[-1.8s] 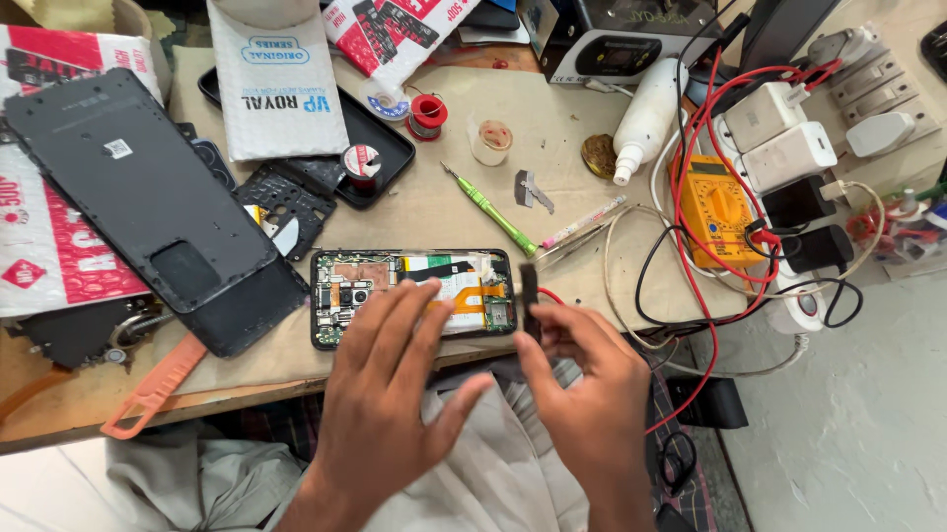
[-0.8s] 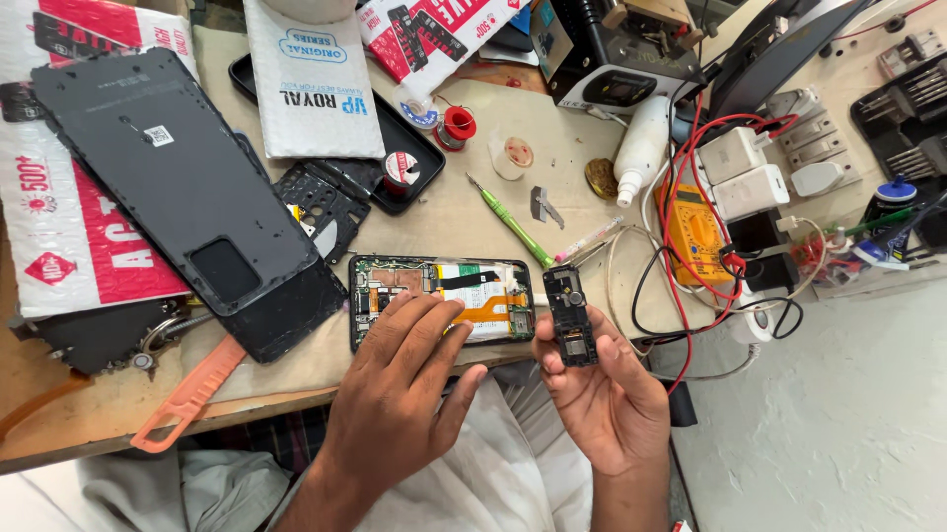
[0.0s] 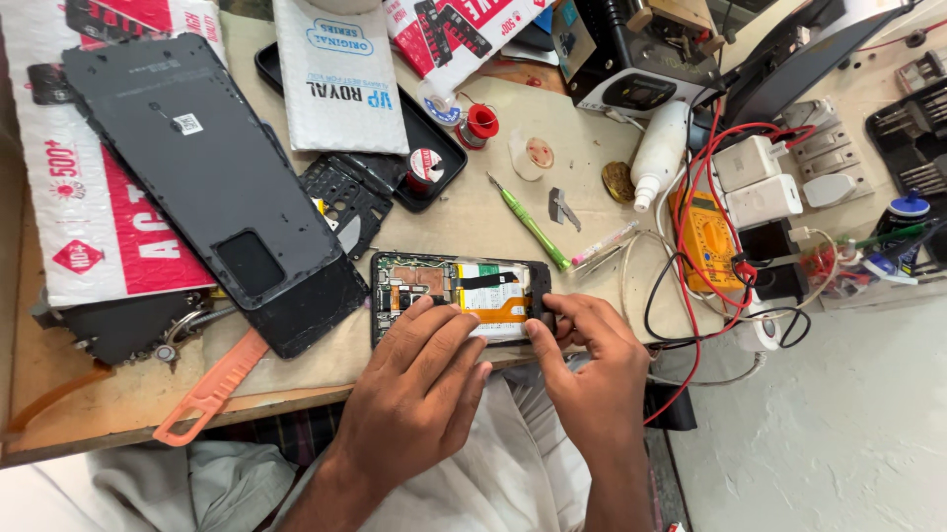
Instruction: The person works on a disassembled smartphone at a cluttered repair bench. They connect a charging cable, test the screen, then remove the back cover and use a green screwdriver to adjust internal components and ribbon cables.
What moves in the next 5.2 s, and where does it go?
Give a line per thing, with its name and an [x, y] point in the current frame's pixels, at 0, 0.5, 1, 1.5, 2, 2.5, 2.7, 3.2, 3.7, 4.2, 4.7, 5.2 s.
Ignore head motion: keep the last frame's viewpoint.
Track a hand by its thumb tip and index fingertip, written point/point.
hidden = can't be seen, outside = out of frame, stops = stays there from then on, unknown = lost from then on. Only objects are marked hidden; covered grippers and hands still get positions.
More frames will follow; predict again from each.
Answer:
small black speaker module: [542, 296] [534, 294] [547, 294] [583, 277] [589, 268] [593, 268] [577, 259] [559, 276] [543, 290] [564, 280] stops
left hand: [484, 370]/[475, 340] [483, 368]/[474, 340] [532, 352]/[538, 293] [568, 332]/[578, 297] [578, 315]/[589, 293] [580, 315]/[592, 293] [567, 311]/[571, 296] unknown
right hand: [534, 327]/[550, 296] [528, 331]/[541, 299] [558, 344]/[547, 304] [594, 323]/[589, 292] [620, 315]/[607, 284] [622, 304]/[606, 275] [608, 301]/[592, 255] [525, 351]/[505, 327] [571, 327]/[557, 303] [633, 223]/[629, 198] [625, 150]/[614, 137] [662, 135]/[657, 123]

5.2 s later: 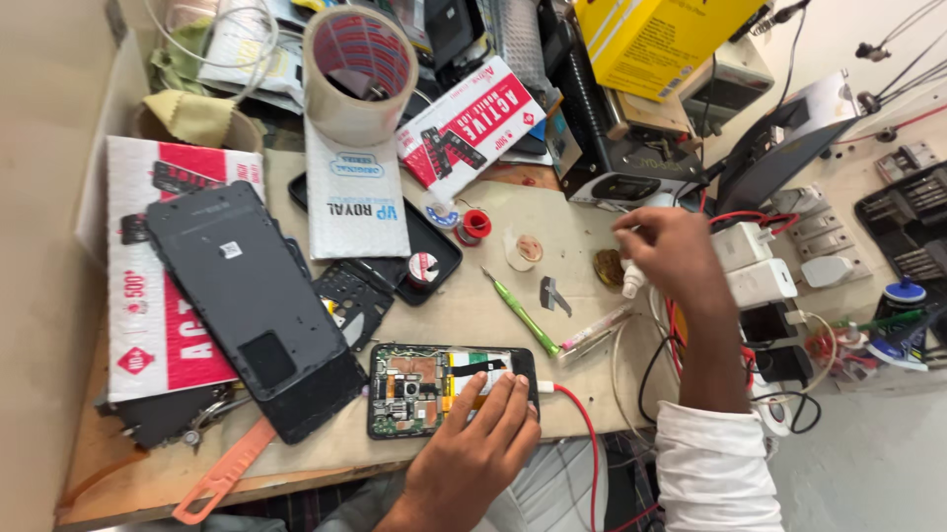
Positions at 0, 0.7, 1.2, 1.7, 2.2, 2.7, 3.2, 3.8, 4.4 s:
dark gray phone back panel: [246, 288] [246, 288] [246, 288] [246, 288] [481, 190] [548, 227] [553, 244] hidden hidden
red and white LCD package stack with black screen: [155, 281] [155, 281] [155, 281] [155, 281] [155, 281] [155, 281] [197, 260] [526, 156] [546, 206]
left hand: [514, 436]/[521, 408] [522, 443]/[533, 409] [532, 449]/[541, 413] [530, 453]/[535, 416] [520, 443]/[522, 420] [516, 446]/[521, 417] [529, 444]/[539, 407] [505, 438]/[504, 423] [517, 422]/[520, 398]
right hand: [621, 236]/[616, 225] [553, 267]/[557, 212] [402, 365]/[421, 275] [268, 405]/[313, 289] [487, 323]/[503, 206] [544, 283]/[576, 212] [113, 440]/[174, 259] [570, 231]/[564, 205] [330, 369]/[260, 350]

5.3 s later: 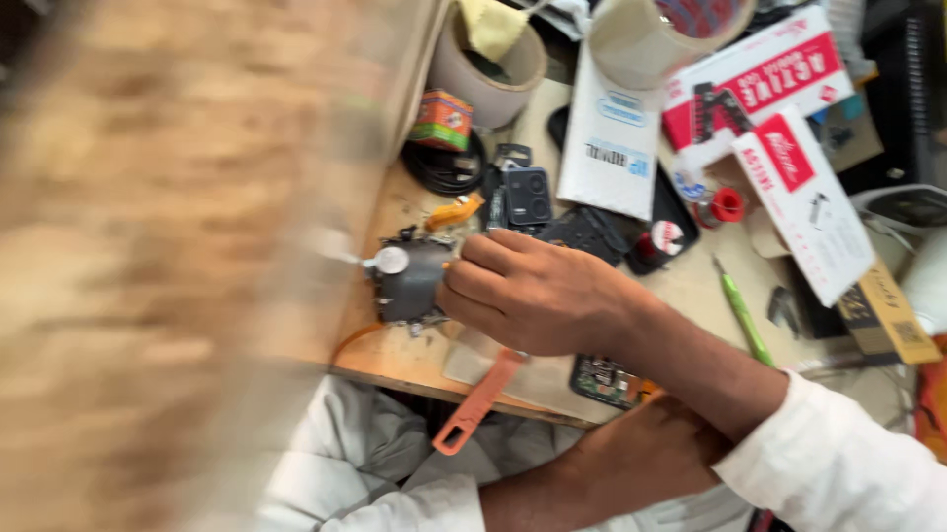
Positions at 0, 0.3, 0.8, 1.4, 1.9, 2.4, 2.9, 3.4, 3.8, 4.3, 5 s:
green screwdriver: [746, 319] [746, 319] [746, 319] [746, 319] [746, 319] [746, 319] [746, 319] [773, 324] [884, 331] [856, 361] [842, 362]
left hand: [709, 455]/[736, 422] [708, 453]/[713, 426] [718, 451]/[726, 429] [737, 429]/[736, 408] [743, 427]/[726, 408] [744, 428]/[722, 412] [743, 428]/[731, 413] [741, 429]/[741, 411] [742, 432]/[742, 416] [748, 428]/[745, 416] [744, 435]/[742, 423]
right hand: [477, 310]/[448, 286] [698, 298]/[691, 283] [743, 341]/[742, 329] [759, 362]/[759, 346] [757, 350]/[749, 334] [759, 361]/[758, 342] [770, 359]/[770, 342] [823, 339]/[836, 322] [865, 323]/outside [847, 354]/[944, 332] [823, 358]/[939, 331]

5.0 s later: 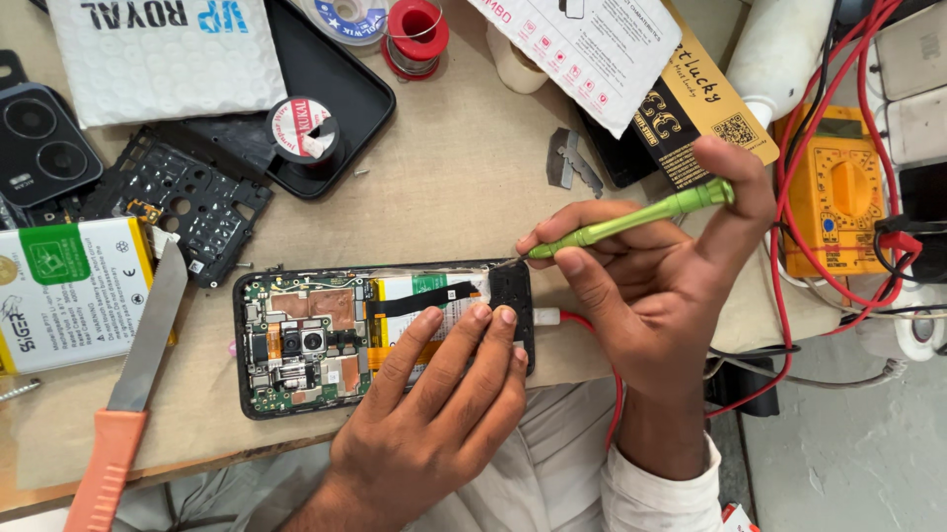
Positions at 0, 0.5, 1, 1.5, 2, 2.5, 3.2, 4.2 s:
green screwdriver: [624, 223] [623, 251] [610, 229] [634, 205] [630, 206] [597, 250] stops
left hand: [510, 375]/[506, 358] [511, 373]/[507, 359] [507, 377]/[504, 357] [502, 377]/[502, 354] [504, 375]/[501, 355] [504, 380]/[499, 359] [501, 387]/[498, 363] [492, 391]/[490, 367]
right hand: [564, 244]/[697, 149] [548, 263]/[678, 183] [529, 258]/[673, 163] [556, 224]/[721, 121] [550, 219]/[700, 132] [515, 267]/[626, 197] [505, 234]/[634, 205] [517, 261]/[627, 224]

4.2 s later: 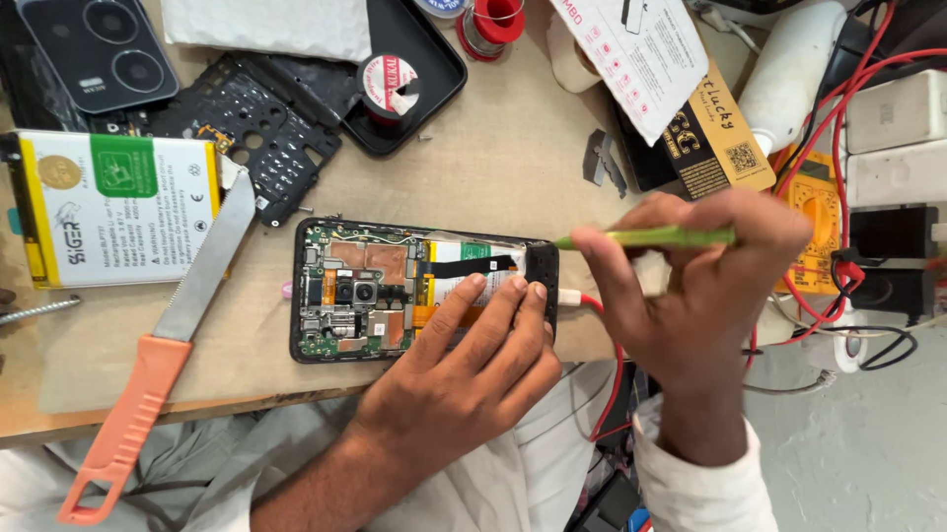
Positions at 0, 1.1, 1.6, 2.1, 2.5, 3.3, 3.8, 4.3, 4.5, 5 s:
green screwdriver: [645, 238] [638, 245] [625, 252] [640, 247] [686, 244] [652, 237] [638, 244] [644, 245] [647, 242] [622, 247]
left hand: [527, 352]/[527, 331] [531, 358]/[528, 337] [532, 354]/[529, 335] [533, 357]/[533, 336] [534, 351]/[534, 328] [536, 356]/[534, 338] [537, 350]/[531, 330] [538, 341]/[530, 330] stops
right hand: [580, 232]/[697, 206] [573, 257]/[672, 244] [564, 241]/[673, 217] [572, 248]/[663, 223] [641, 220]/[716, 184] [620, 249]/[724, 187] [600, 261]/[695, 204] [602, 259]/[694, 212] [605, 253]/[699, 204] [585, 264]/[658, 223]

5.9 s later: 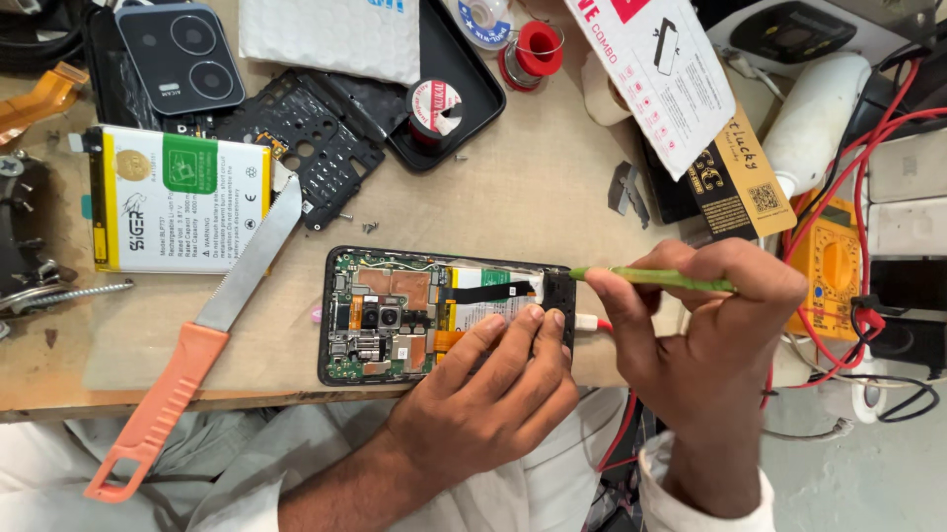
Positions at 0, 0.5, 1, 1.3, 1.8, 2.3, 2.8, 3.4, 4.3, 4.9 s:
green screwdriver: [654, 278] [662, 289] [640, 177] [482, 139] [486, 142] [507, 151] [696, 284] [676, 296] [640, 342] [669, 324]
right hand: [599, 272]/[700, 247] [602, 288]/[706, 281] [605, 178]/[690, 138] [455, 153]/[527, 94] [453, 153]/[524, 94] [479, 159]/[558, 103] [686, 282]/[755, 267] [662, 294]/[729, 287] [618, 348]/[706, 358] [615, 294]/[710, 313]

